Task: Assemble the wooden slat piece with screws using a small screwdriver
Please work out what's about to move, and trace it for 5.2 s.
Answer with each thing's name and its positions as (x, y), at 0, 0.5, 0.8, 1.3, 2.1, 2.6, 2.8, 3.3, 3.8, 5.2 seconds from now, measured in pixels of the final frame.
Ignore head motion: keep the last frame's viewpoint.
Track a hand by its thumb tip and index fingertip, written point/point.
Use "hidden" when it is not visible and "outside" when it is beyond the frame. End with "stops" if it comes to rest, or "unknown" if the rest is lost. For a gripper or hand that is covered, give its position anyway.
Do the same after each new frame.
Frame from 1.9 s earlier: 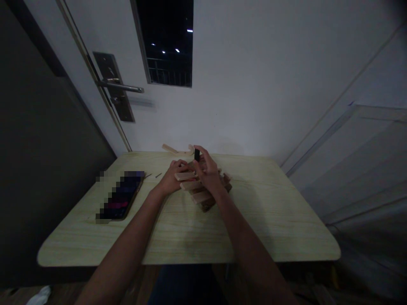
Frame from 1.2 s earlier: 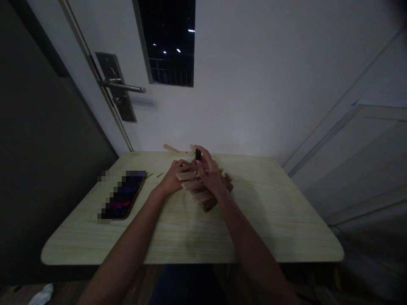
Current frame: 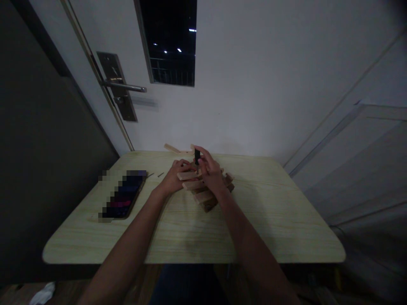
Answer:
wooden slat assembly: (205, 186) (205, 186) (205, 186) (205, 186) (205, 186) (203, 182) (204, 183) (204, 182) (202, 172) (202, 175)
left hand: (198, 181)/(196, 173) (198, 181)/(196, 174) (198, 181)/(197, 173) (198, 181)/(197, 173) (196, 183)/(196, 173) (192, 185)/(194, 175) (192, 186)/(194, 175) (192, 190)/(196, 166) (193, 183)/(192, 161) (194, 182)/(195, 165)
right hand: (199, 160)/(194, 148) (197, 162)/(195, 147) (197, 161)/(196, 146) (196, 163)/(195, 148) (197, 162)/(194, 147) (201, 159)/(197, 151) (201, 158)/(199, 153) (200, 160)/(202, 154) (201, 153)/(194, 148) (195, 154)/(197, 153)

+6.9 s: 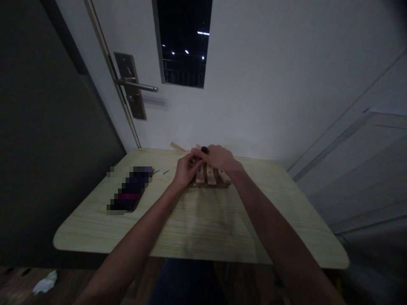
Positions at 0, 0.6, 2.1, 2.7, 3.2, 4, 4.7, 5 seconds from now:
left hand: (203, 161)/(201, 159) (203, 161)/(207, 146) (204, 160)/(201, 148) (204, 159)/(200, 145) stops
right hand: (195, 145)/(205, 158) (211, 165)/(219, 151) (215, 164)/(216, 161) stops

